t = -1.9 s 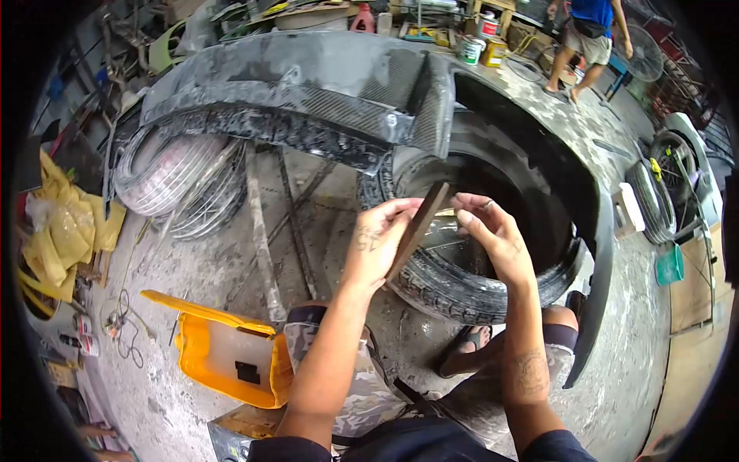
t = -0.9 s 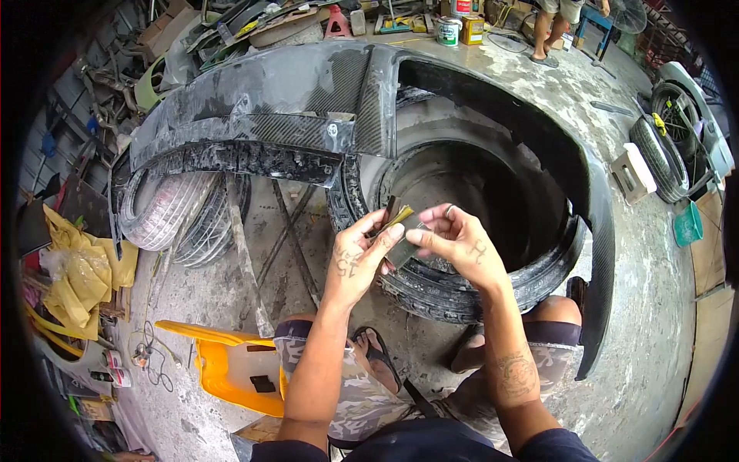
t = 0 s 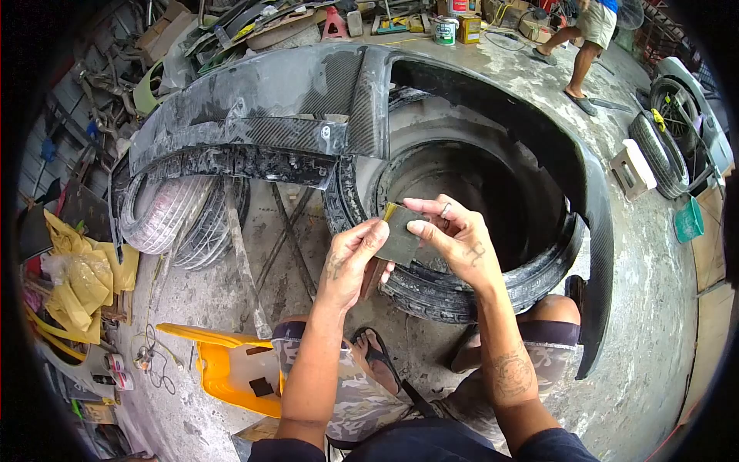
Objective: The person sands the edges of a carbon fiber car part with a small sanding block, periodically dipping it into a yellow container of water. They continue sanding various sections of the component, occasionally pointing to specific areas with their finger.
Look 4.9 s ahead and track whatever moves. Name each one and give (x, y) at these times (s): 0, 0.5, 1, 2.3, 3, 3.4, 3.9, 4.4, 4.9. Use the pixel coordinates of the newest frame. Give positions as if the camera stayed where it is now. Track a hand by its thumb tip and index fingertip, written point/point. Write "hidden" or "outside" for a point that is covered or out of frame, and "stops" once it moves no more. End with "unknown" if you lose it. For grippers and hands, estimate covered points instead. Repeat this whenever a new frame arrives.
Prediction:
brown sanding block: (379, 263) (380, 261) (385, 257) (409, 221) (416, 235) (396, 239) (397, 255) (389, 250) (387, 251)
dark folded sandpaper: (400, 236) (399, 240) (402, 240) (423, 221) (434, 218) (407, 226) (407, 232) (405, 234) (401, 234)
left hand: (379, 221)/(395, 229) (377, 225)/(398, 229) (380, 227)/(401, 232) (399, 237)/(386, 195) (380, 241)/(385, 234) (409, 248)/(394, 206) (392, 238)/(424, 252) (378, 224)/(404, 234) (375, 224)/(400, 231)
right hand: (412, 227)/(407, 200) (413, 229)/(405, 204) (414, 227)/(406, 205) (434, 219)/(428, 194) (444, 202)/(440, 190) (412, 221)/(413, 208) (425, 220)/(417, 195) (421, 224)/(422, 199) (419, 226)/(419, 207)

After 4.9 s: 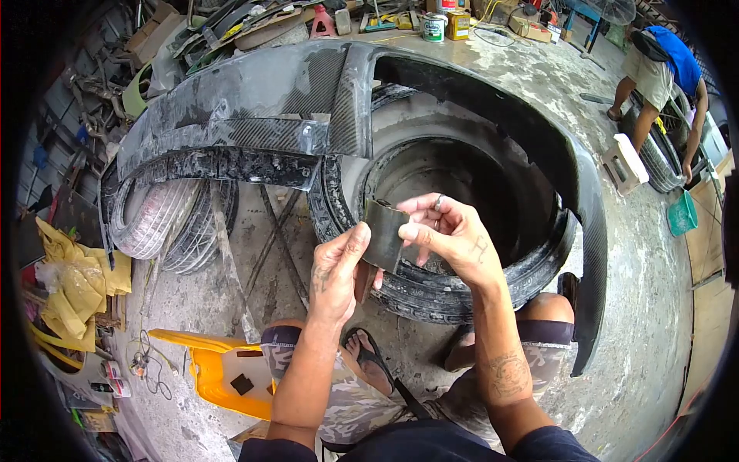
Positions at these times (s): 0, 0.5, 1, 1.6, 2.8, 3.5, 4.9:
brown sanding block: (371, 253) (364, 247) (363, 250) (368, 257) (377, 239) (298, 151) (325, 122)
dark folded sandpaper: (385, 236) (378, 239) (376, 234) (382, 235) (386, 228) (302, 137) (327, 112)
left hand: (358, 226)/(384, 232) (356, 225)/(376, 227) (353, 226)/(377, 225) (354, 226)/(382, 230) (387, 237)/(382, 212) (306, 148)/(291, 133) (326, 124)/(319, 102)
right hand: (402, 227)/(404, 207) (399, 232)/(397, 219) (399, 231)/(394, 200) (400, 235)/(391, 198) (397, 221)/(400, 214) (343, 81)/(338, 107) (344, 84)/(337, 108)

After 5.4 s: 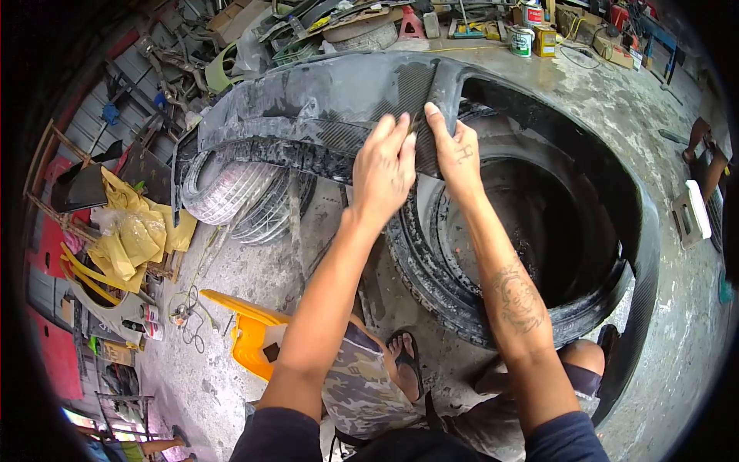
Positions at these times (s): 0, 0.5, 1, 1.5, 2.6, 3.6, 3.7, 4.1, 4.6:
brown sanding block: (410, 133) (406, 143) (410, 144) (407, 140) (402, 156) (409, 137) (412, 136) (405, 145) (401, 150)
dark folded sandpaper: (412, 125) (408, 136) (414, 136) (410, 133) (406, 149) (411, 132) (415, 130) (409, 138) (405, 144)
left hand: (411, 133)/(408, 114) (406, 157)/(406, 130) (405, 155)/(408, 128) (405, 146)/(404, 121) (402, 164)/(401, 139) (407, 144)/(406, 116) (409, 146)/(409, 120) (402, 153)/(401, 128) (402, 159)/(402, 136)

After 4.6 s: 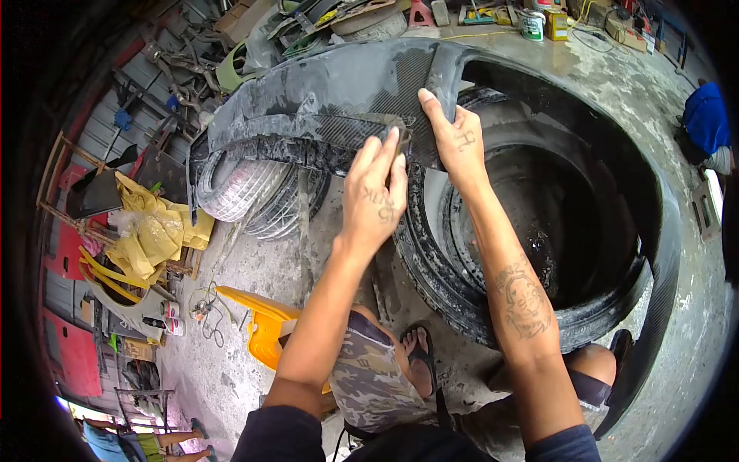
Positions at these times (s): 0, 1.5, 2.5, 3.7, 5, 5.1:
brown sanding block: (397, 142) (387, 108) hidden (403, 131) (341, 140) (342, 136)
dark folded sandpaper: (401, 135) (388, 102) hidden (406, 123) (346, 128) (348, 126)
left hand: (398, 152)/(397, 128) (388, 109)/(383, 88) (329, 347)/(329, 350) (405, 134)/(404, 110) (345, 136)/(340, 117) (347, 134)/(340, 113)

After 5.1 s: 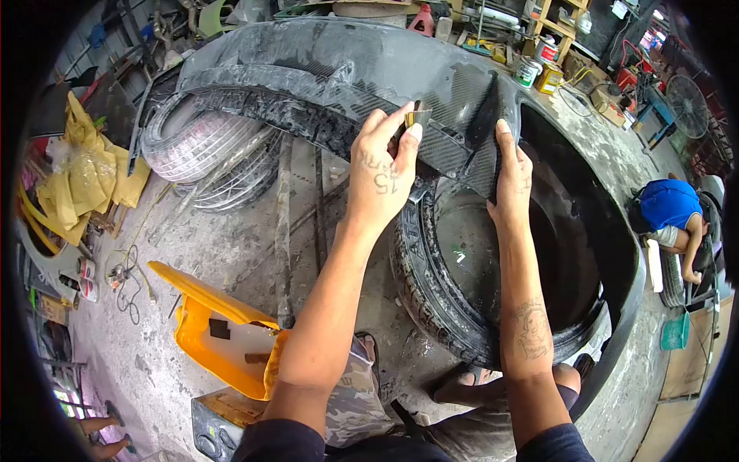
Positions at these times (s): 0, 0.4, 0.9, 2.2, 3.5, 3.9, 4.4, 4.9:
brown sanding block: (404, 127) (428, 135) (469, 147) (418, 178) (421, 141) (470, 151) (464, 169) (452, 176)
dark folded sandpaper: (417, 119) (441, 126) (476, 141) (427, 167) (431, 134) (475, 147) (470, 166) (459, 171)
left hand: (415, 128)/(411, 102) (438, 134)/(435, 114) (473, 143)/(467, 145) (426, 181)/(416, 155) (433, 148)/(427, 120) (470, 162)/(470, 136) (466, 172)/(462, 158) (466, 165)/(461, 142)

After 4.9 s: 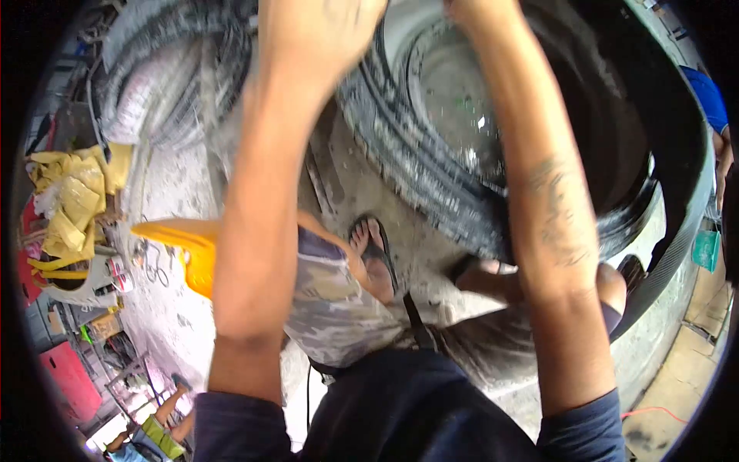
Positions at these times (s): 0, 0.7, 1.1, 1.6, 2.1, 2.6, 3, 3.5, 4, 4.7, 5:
brown sanding block: outside outside outside outside (322, 9) (279, 21) outside outside outside outside (291, 18)
dark folded sandpaper: outside outside outside outside outside (292, 1) outside outside outside outside outside
left hand: outside outside outside outside (327, 16)/outside (286, 25)/outside outside outside outside outside (298, 20)/outside

